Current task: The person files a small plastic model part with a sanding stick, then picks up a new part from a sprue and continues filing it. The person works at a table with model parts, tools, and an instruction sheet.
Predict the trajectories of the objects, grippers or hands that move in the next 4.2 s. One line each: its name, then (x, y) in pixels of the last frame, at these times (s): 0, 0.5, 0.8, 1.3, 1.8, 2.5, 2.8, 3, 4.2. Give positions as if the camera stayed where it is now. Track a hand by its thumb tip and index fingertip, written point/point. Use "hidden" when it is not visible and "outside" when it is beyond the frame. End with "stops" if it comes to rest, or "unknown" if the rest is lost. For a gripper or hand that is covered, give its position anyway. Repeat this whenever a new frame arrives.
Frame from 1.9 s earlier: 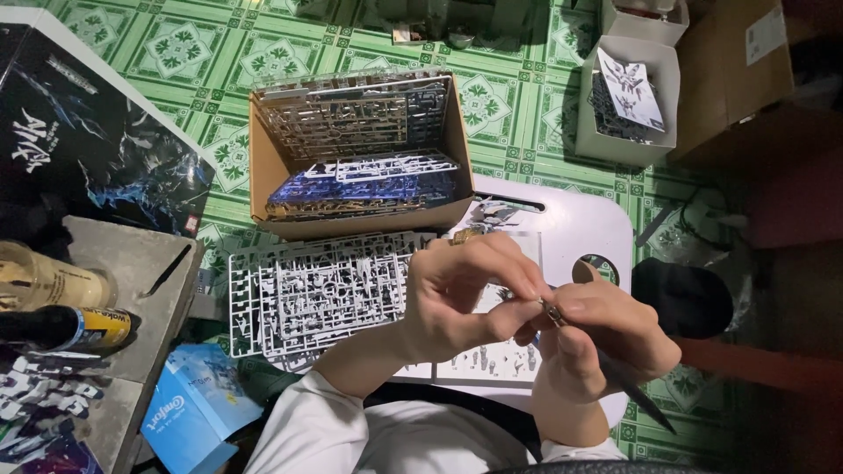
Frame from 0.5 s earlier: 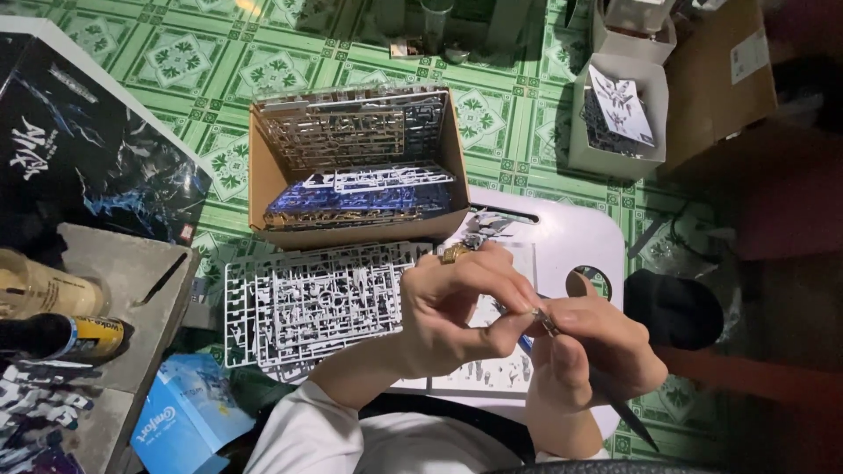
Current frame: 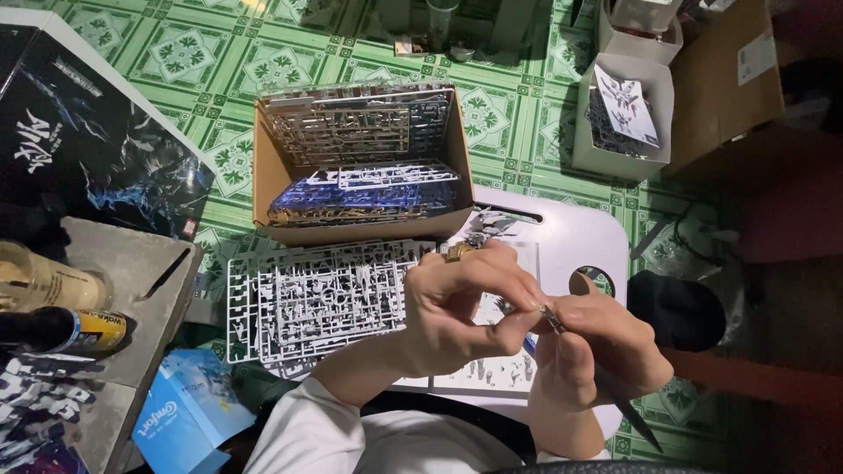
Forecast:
black hobby knife: (603, 382) (600, 374) (599, 369) (593, 365) (594, 362) (586, 360) (591, 357) (594, 360) (590, 370)

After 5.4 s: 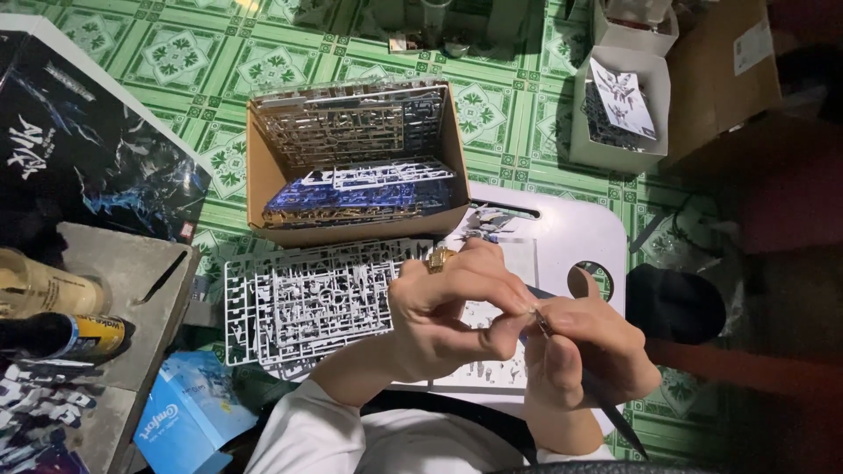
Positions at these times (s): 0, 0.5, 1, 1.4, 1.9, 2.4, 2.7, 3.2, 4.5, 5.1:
black hobby knife: (591, 386) (602, 387) (658, 316) (493, 342) (475, 351) stops
black sanding stick with pale edge: hidden hidden hidden hidden hidden (546, 266) (575, 298) (608, 313) (642, 348) (617, 338)
tiny plastic model part: (533, 311) (533, 309) (518, 298) (490, 282) (489, 273) (493, 279) (506, 279) (525, 284) (531, 298) (523, 300)
left hand: (531, 329)/(520, 310) (529, 329)/(520, 310) (514, 304)/(506, 291) (488, 297)/(475, 279) (481, 279)/(476, 269) (491, 287)/(477, 271) (500, 289)/(493, 277) (517, 293)/(516, 280) (531, 298)/(527, 298) (510, 308)/(512, 294)
right hand: (568, 335)/(563, 320) (558, 334)/(556, 319) (694, 345)/(687, 323) (480, 304)/(479, 280) (485, 264)/(482, 264) (551, 278)/(539, 254) (582, 316)/(585, 284) (540, 289)/(545, 274) (532, 293)/(536, 287) (571, 332)/(570, 273)

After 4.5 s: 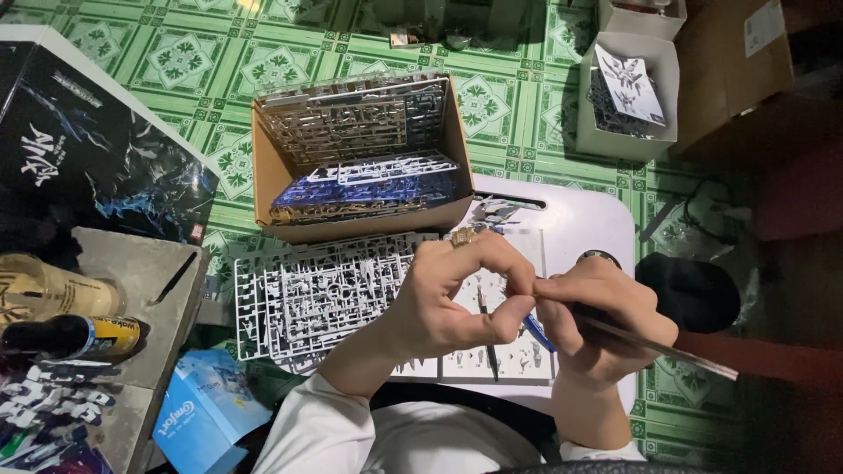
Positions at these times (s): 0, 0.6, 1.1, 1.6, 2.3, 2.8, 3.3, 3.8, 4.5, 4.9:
black sanding stick with pale edge: (645, 342) (620, 333) (554, 327) (549, 316) (604, 232) (440, 258) (428, 263) (433, 253) (600, 271) (628, 281)
tiny plastic model part: (533, 295) (525, 298) (516, 303) (524, 309) hidden hidden hidden hidden (512, 282) (527, 283)
left hand: (533, 295)/(529, 296) (512, 306)/(514, 292) (504, 307)/(512, 297) (528, 332)/(521, 301) (406, 262)/(395, 258) (374, 268)/(375, 268) (348, 299)/(351, 297) (354, 291)/(360, 289) (495, 283)/(497, 277) (515, 285)/(522, 279)
right hand: (535, 290)/(539, 284) (573, 328)/(573, 269) (550, 333)/(556, 305) (547, 314)/(550, 299) (597, 245)/(590, 232) (443, 276)/(432, 268) (430, 274)/(429, 270) (438, 259)/(441, 261) (518, 281)/(528, 257) (532, 277)/(546, 259)

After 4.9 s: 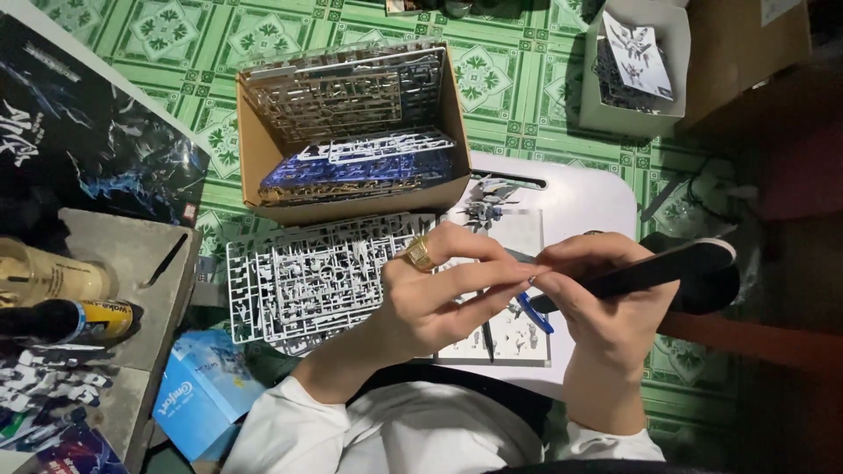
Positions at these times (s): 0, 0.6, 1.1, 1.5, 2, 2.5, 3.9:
black sanding stick with pale edge: (639, 275) (670, 291) (657, 307) (644, 314) (640, 339) (639, 309) (557, 277)
tiny plastic model part: (532, 278) (545, 261) (550, 257) (544, 266) (544, 270) (537, 261) (530, 273)
left hand: (520, 282)/(528, 276) (536, 269)/(539, 255) (547, 257)/(542, 246) (542, 267)/(535, 260) (543, 269)/(536, 260) (535, 268)/(533, 253) (524, 275)/(525, 260)
right hand: (537, 269)/(552, 251) (555, 267)/(565, 252) (555, 259)/(557, 257) (551, 271)/(555, 264) (550, 264)/(550, 261) (600, 308)/(576, 261) (542, 271)/(575, 252)

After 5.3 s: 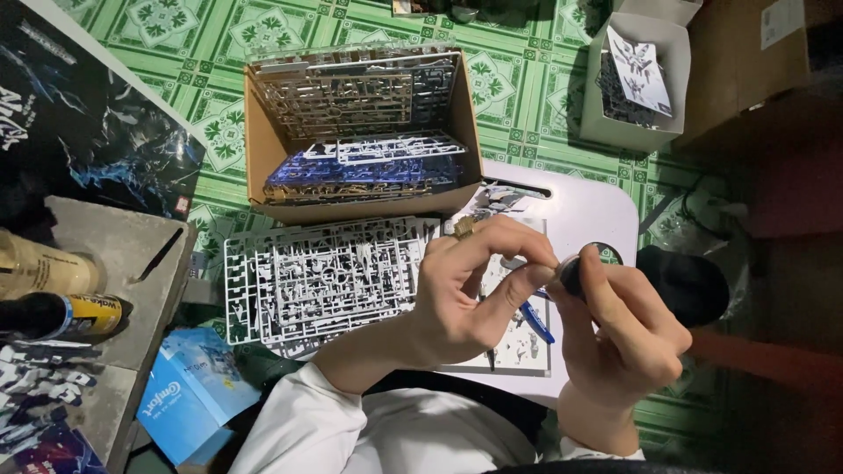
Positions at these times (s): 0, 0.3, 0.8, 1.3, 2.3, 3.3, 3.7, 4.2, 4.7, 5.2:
black sanding stick with pale edge: (573, 279) (570, 274) (574, 273) (608, 290) (565, 277) (594, 289) (604, 315) (574, 309) (573, 294) (576, 286)
right hand: (558, 271)/(588, 256) (550, 266)/(585, 251) (553, 265)/(594, 249) (600, 299)/(646, 247) (559, 278)/(573, 253) (601, 279)/(621, 239) (608, 304)/(637, 243) (575, 291)/(600, 251) (579, 277)/(602, 242) (582, 268)/(605, 231)

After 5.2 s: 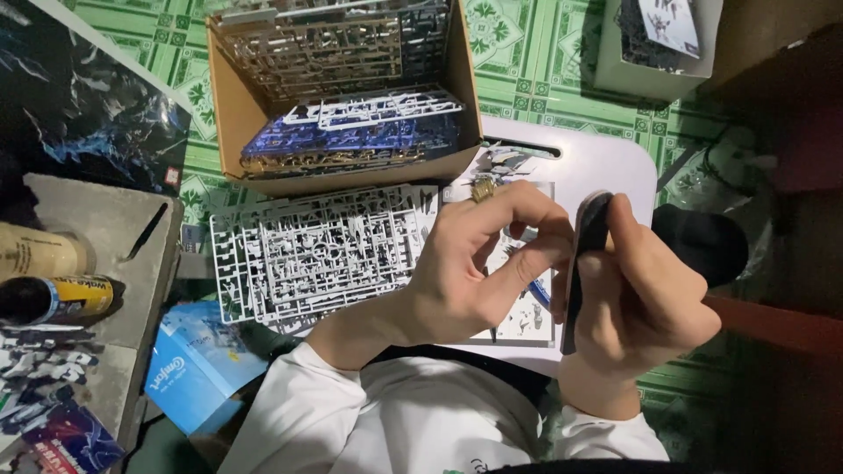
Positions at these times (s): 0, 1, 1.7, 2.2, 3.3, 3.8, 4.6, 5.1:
black sanding stick with pale edge: (582, 267) (567, 274) (569, 277) (605, 299) (606, 287) (635, 321) (636, 312) (667, 334)
tiny plastic model part: (570, 245) (556, 245) (560, 247) (558, 261) (572, 271) (570, 273) (581, 279) (579, 282)
left hand: (561, 245)/(567, 236) (543, 251)/(553, 251) (551, 260)/(556, 252) (548, 261)/(557, 262) (561, 275)/(567, 266) (558, 276)/(561, 273) (566, 284)/(576, 276) (567, 282)/(575, 284)
right hand: (591, 246)/(620, 204) (583, 279)/(594, 241) (581, 278)/(597, 239) (608, 299)/(635, 235) (621, 283)/(651, 227) (593, 310)/(619, 287) (583, 287)/(614, 274) (602, 309)/(606, 280)

